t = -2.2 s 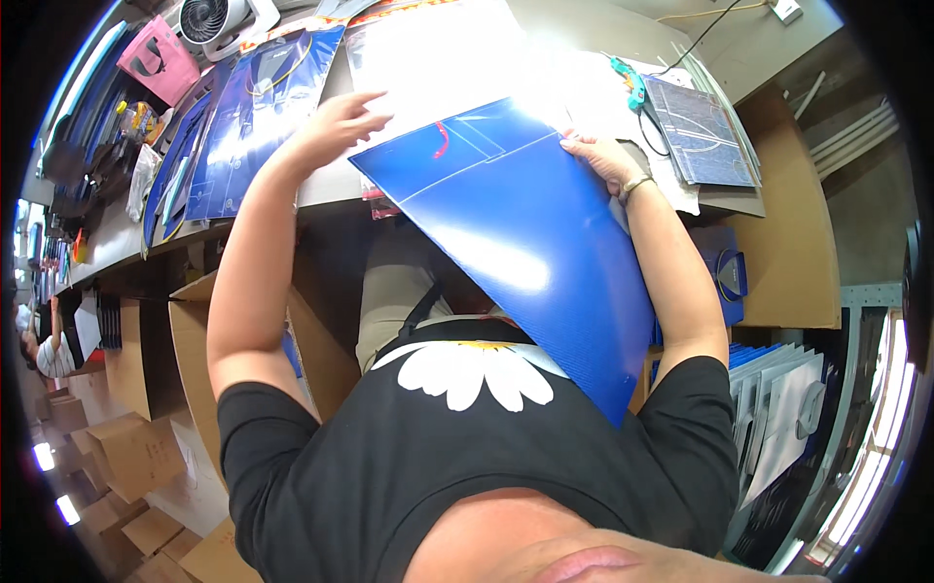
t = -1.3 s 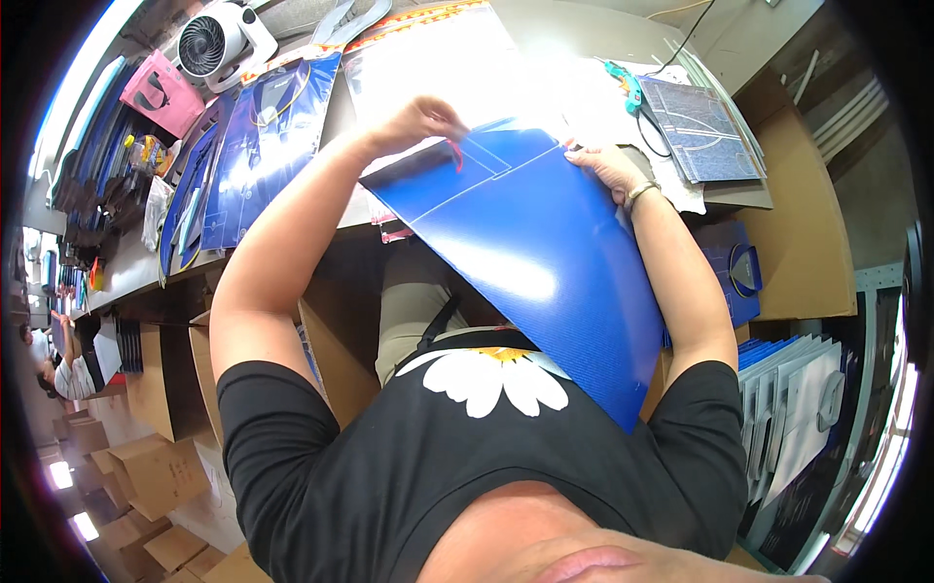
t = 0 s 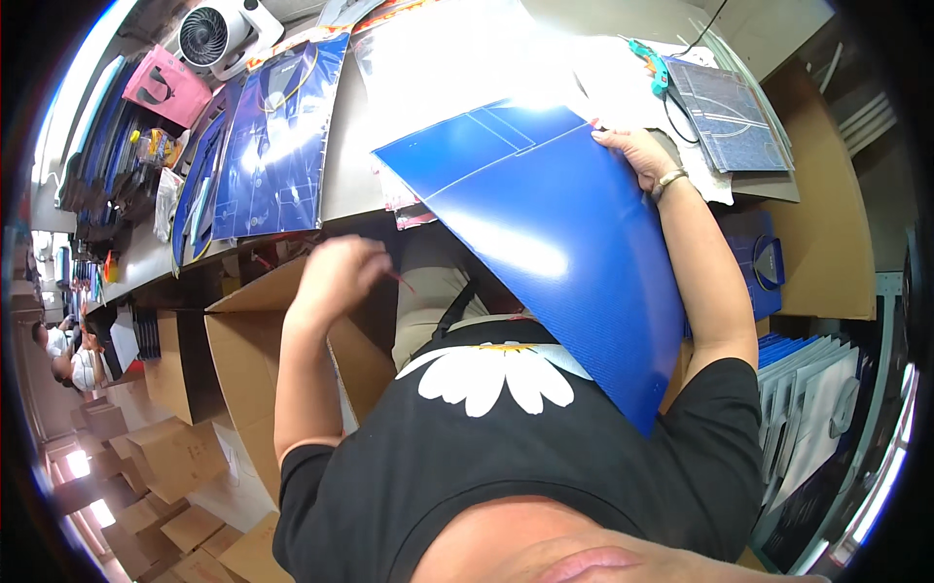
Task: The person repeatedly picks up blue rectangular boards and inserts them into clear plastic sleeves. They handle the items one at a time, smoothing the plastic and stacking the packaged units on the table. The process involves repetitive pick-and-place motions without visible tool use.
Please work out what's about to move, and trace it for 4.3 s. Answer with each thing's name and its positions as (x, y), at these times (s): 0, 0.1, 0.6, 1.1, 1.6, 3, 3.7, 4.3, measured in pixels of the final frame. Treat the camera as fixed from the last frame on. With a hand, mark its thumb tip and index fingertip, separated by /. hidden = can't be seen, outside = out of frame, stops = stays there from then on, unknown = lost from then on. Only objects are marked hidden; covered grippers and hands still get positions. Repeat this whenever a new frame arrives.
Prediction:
blue shirt-print board: (562, 233) (563, 231) (566, 219) (619, 200) (626, 196) (532, 145) (493, 206) (502, 237)
clear plastic sleeve: (452, 66) (452, 66) (435, 70) (452, 64) (494, 58) (417, 87) (462, 46) (480, 105)
left hand: (377, 276)/(381, 240) (381, 195)/(376, 163) (429, 166)/(411, 162) (392, 164)/(405, 147) (377, 136)/(360, 104) (438, 150)/(398, 124) (378, 116)/(400, 118) (387, 188)/(404, 186)
right hand: (594, 137)/(591, 140) (592, 134)/(590, 140) (614, 139)/(626, 133) (433, 237)/(395, 187) (414, 177)/(404, 148) (503, 187)/(476, 155) (585, 72)/(567, 76) (602, 186)/(588, 205)

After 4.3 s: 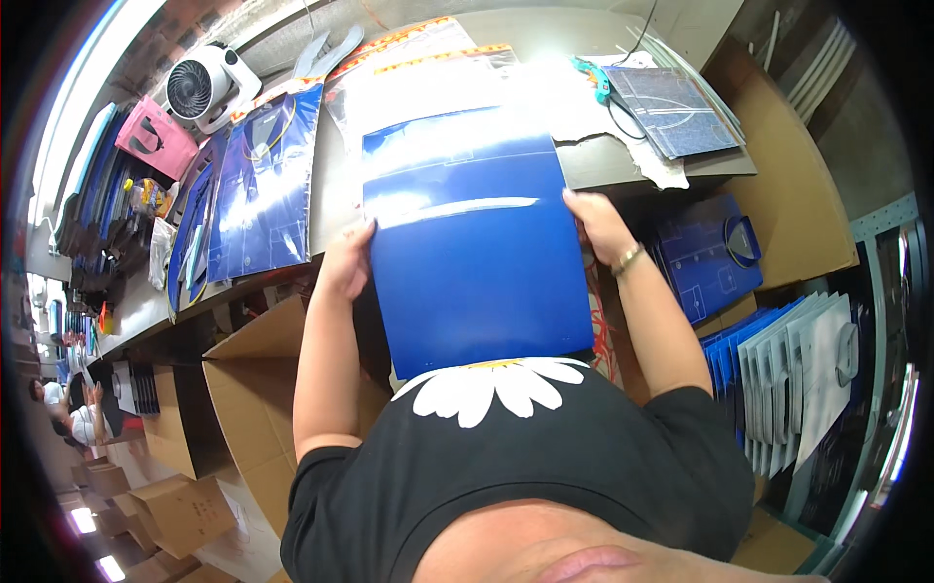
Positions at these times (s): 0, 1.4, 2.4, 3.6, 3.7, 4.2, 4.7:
blue shirt-print board: (474, 240) (438, 176) (433, 129) stops
clear plastic sleeve: (445, 131) (432, 180) (426, 134) (437, 125) (432, 125) (438, 131) (442, 130)
denim-print card: (671, 111) (672, 108) (563, 161) (544, 245) (528, 243) (448, 111) (432, 116)
left hand: (371, 218)/(386, 216) (359, 231)/(363, 210) (429, 200)/(429, 191) (424, 169)/(428, 165) (424, 169)/(428, 165) (448, 181)/(451, 183) (464, 206)/(457, 172)
right hand: (565, 194)/(555, 214) (655, 131)/(676, 130) (608, 214)/(580, 213) (611, 275)/(592, 272) (592, 284)/(571, 285) (510, 159)/(493, 161) (550, 198)/(548, 187)

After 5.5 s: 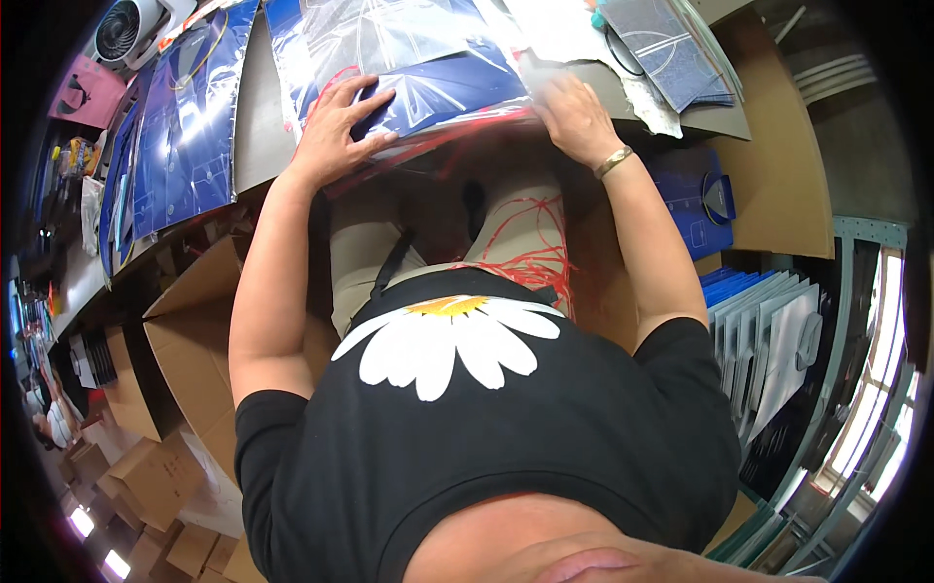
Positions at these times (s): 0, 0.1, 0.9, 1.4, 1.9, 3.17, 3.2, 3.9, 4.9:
blue shirt-print board: (409, 66) (409, 66) (409, 66) (385, 50) (419, 3) (184, 89) (185, 92) (164, 121) (164, 121)
clear plastic sleeve: (409, 66) (409, 66) (409, 66) (387, 55) (421, 5) (186, 92) (186, 95) (164, 121) (164, 121)
denim-print card: (391, 32) (391, 32) (391, 32) (375, 14) outside (166, 104) (168, 101) (156, 127) (156, 127)
blue shirt-print board: (693, 201) (693, 201) (693, 201) (693, 201) (693, 201) (693, 201) (693, 201) (695, 218) (815, 228)
red adhesive liner strip: (460, 127) (466, 128) (510, 217) hidden hidden hidden hidden hidden hidden
left hand: (387, 136)/(390, 91) (389, 136)/(390, 93) (334, 185)/(340, 171) (295, 146)/(300, 139) (304, 150)/(288, 108) (150, 163)/(140, 176) (149, 162)/(139, 176) (424, 232)/(442, 209) (597, 189)/(596, 139)
right hand: (538, 107)/(543, 101) (536, 120)/(540, 116) (527, 222)/(543, 223) (490, 91)/(476, 104) (583, 41)/(561, 44) (624, 175)/(608, 169) (632, 180)/(617, 174) (639, 195)/(669, 195) (818, 306)/(820, 302)

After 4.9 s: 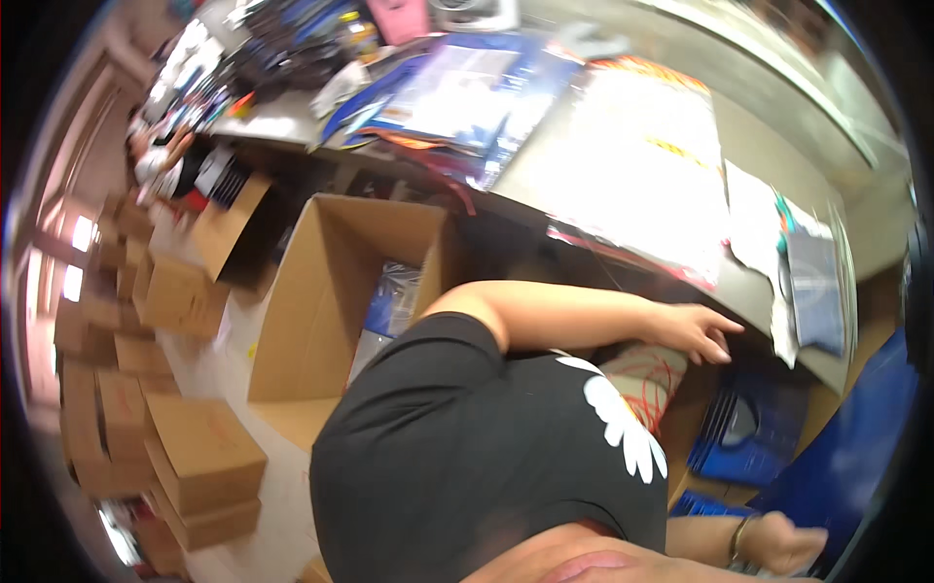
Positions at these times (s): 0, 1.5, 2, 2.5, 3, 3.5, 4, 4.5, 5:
blue shirt-print board: (854, 445) (826, 384) (696, 306) (650, 332) (642, 338) (623, 347) (684, 289) (647, 256) (651, 239)
clear plastic sleeve: (642, 168) (637, 177) (644, 167) (650, 159) (651, 158) (647, 157) (638, 136) (619, 126) (613, 131)
left hand: (722, 362)/(738, 329) (614, 205)/(623, 184) (640, 210)/(643, 180) (631, 218)/(636, 195) (619, 205)/(624, 194) (627, 167)/(633, 164) (568, 206)/(569, 205) (588, 173)/(593, 155) (582, 174)/(562, 128)
right hand: (828, 517)/(830, 519) (813, 315)/(802, 296) (714, 284)/(700, 283) (693, 288)/(677, 290) (687, 286)/(673, 292) (680, 275)/(675, 278) (736, 257)/(729, 267) (673, 222)/(684, 201) (626, 223)/(603, 187)

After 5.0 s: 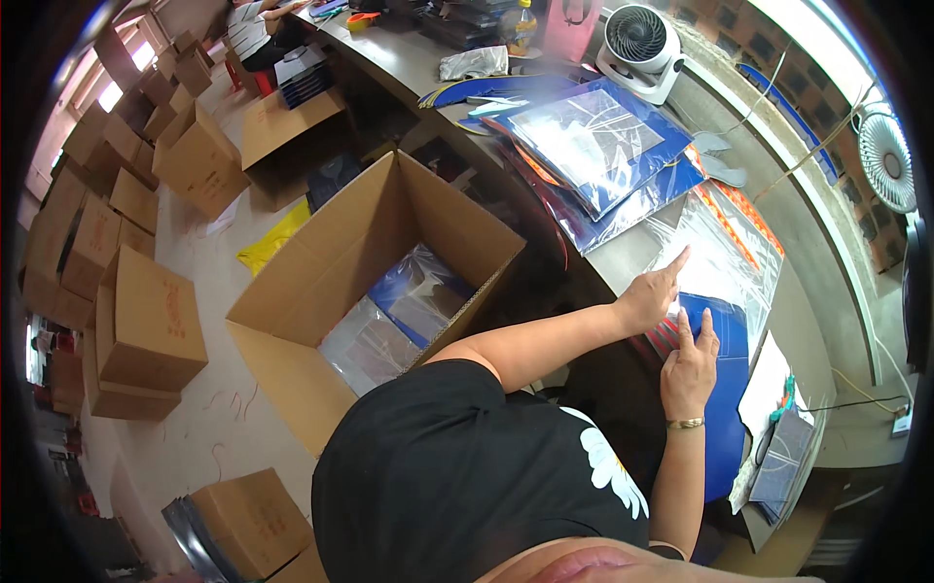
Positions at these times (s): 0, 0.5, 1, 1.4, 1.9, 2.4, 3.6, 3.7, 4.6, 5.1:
blue shirt-print board: (718, 394) (714, 390) (719, 391) (680, 387) (644, 394) (647, 391) (638, 390) (637, 393) (655, 397) (652, 388)
clear plastic sleeve: (715, 270) (715, 266) (716, 267) (748, 259) (718, 269) (718, 266) (717, 280) (718, 280) (715, 286) (718, 269)
left hand: (673, 290)/(683, 244) (671, 320)/(676, 268) (697, 297)/(691, 272) (692, 256)/(701, 265) (654, 281)/(658, 288) (656, 271)/(657, 263) (663, 280)/(664, 285) (664, 286)/(665, 291) (651, 289)/(658, 296) (647, 282)/(652, 289)
right hand: (685, 351)/(686, 314) (670, 397)/(691, 361) (669, 369)/(685, 343) (798, 382)/(786, 363) (742, 393)/(731, 389) (753, 388)/(744, 379) (754, 389)/(746, 396) (753, 399)/(741, 400) (743, 412)/(729, 403) (744, 400)/(734, 381)

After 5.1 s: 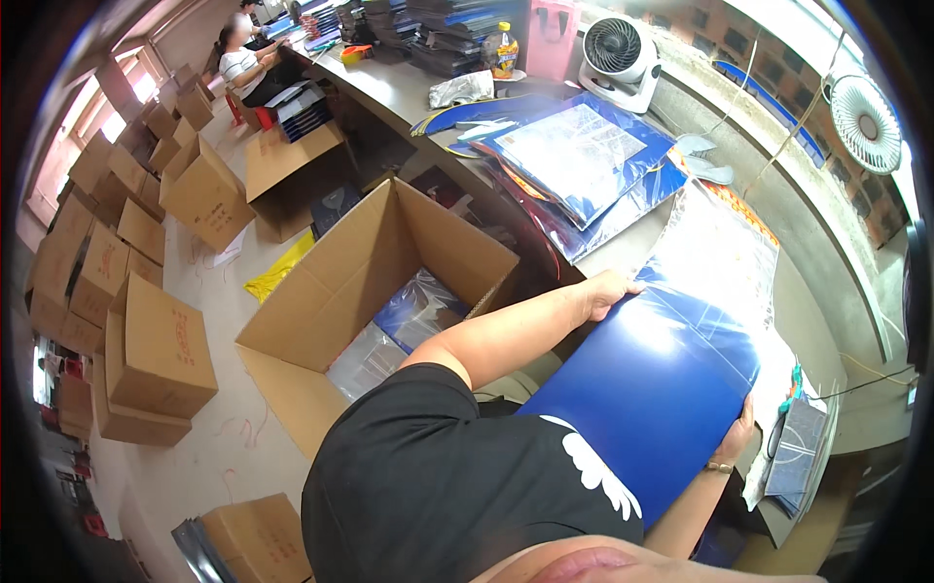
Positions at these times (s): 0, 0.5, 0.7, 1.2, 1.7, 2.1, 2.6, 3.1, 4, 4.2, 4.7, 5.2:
blue shirt-print board: (649, 386) (659, 384) (682, 403) (713, 405) (706, 389) (783, 391) stops
clear plastic sleeve: (711, 265) (710, 289) (703, 316) (681, 345) (667, 379) (722, 343) (720, 346) (716, 319) (728, 319) (728, 318) (722, 330) (715, 335)
denim-print card: (795, 449) (795, 449) (795, 449) (795, 449) (795, 449) (802, 448) (774, 412) (726, 409) (686, 468) (691, 460) (741, 314) (741, 314)
left hand: (641, 286)/(646, 293) (630, 297)/(631, 307) (621, 303)/(631, 306) (600, 312)/(604, 335) (546, 383)/(559, 371) (660, 310)/(661, 296) (662, 370)/(699, 354) (681, 358)/(687, 354) (700, 349)/(704, 347) (701, 342)/(702, 340) (691, 349)/(698, 345) (675, 362)/(691, 348)
right hand: (749, 393)/(737, 375) (733, 419)/(730, 406) (727, 421)/(711, 414) (712, 422)/(700, 411) (630, 493)/(619, 489) (771, 453)/(790, 459) (738, 449)/(740, 447) (708, 448)/(701, 438) (673, 516)/(660, 508) (677, 510)/(667, 502) (706, 380)/(702, 371) (723, 448)/(725, 446)

